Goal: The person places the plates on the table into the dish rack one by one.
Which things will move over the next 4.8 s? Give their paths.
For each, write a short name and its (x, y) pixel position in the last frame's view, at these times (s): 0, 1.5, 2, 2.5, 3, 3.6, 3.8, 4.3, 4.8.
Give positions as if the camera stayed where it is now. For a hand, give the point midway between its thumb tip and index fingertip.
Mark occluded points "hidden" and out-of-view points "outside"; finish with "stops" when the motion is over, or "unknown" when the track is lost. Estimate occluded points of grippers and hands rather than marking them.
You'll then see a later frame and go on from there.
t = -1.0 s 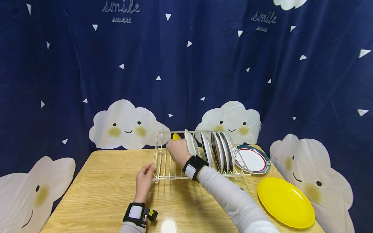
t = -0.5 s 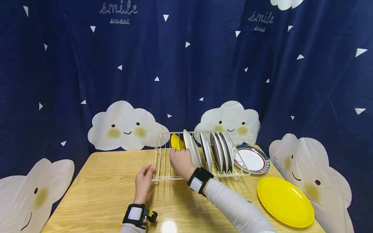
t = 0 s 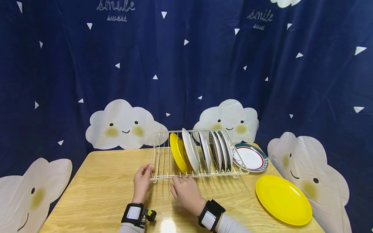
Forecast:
large yellow plate: (284, 200) (284, 200) (284, 200) (284, 200) (282, 199) (282, 199) (281, 198) (280, 197) (282, 188)
right hand: (176, 184) (243, 196) (267, 197) (294, 197) (306, 207) (306, 215) (305, 215) (303, 213) (304, 201)

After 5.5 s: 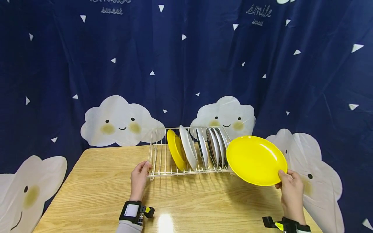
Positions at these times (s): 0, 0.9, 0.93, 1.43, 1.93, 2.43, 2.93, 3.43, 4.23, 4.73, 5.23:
large yellow plate: (256, 161) (190, 149) (188, 149) (168, 141) (164, 144) (161, 146) (163, 147) (164, 149) (168, 148) stops
right hand: (283, 169) (212, 145) (210, 144) (179, 139) unknown

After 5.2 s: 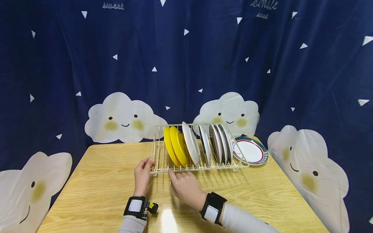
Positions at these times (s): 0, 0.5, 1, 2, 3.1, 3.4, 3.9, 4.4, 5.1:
white plate with teal and red rim: (250, 151) (250, 151) (250, 151) (250, 151) (251, 152) (252, 153) (253, 155) (258, 157) (265, 145)
right hand: (173, 175) (201, 179) (233, 177) (259, 168) (258, 164) (260, 165) (261, 166) (268, 168) (276, 158)

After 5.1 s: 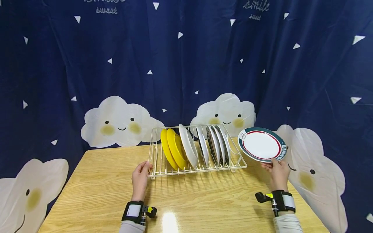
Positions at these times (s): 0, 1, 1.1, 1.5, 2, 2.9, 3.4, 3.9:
white plate with teal and red rim: (262, 145) (226, 132) (222, 132) (192, 137) (165, 139) (156, 144) (158, 148) hidden
right hand: (273, 158) (245, 145) (241, 144) (213, 144) (181, 144) (152, 138) (154, 141) unknown

